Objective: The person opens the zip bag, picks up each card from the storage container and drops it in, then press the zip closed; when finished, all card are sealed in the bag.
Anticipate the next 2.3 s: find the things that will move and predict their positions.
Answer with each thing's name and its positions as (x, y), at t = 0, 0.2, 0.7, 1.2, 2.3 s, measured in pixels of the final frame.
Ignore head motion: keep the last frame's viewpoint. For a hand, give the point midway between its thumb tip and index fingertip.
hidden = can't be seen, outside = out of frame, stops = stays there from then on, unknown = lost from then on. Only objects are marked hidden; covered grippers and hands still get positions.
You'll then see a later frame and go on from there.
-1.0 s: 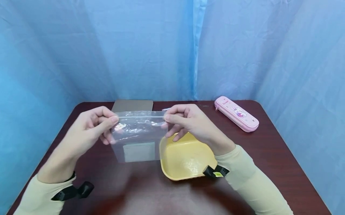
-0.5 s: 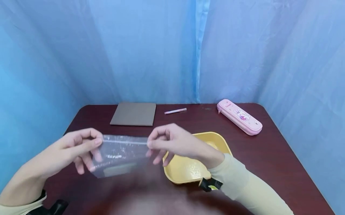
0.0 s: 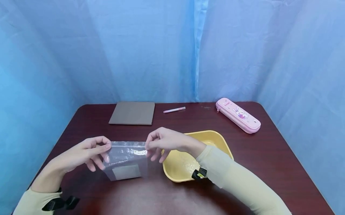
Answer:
clear zip bag with cards: (126, 161) (129, 157) (132, 154) (133, 149) (133, 148)
left hand: (114, 147) (117, 140) (124, 133) (126, 130) (126, 130)
right hand: (150, 149) (149, 142) (152, 133) (152, 130) (150, 128)

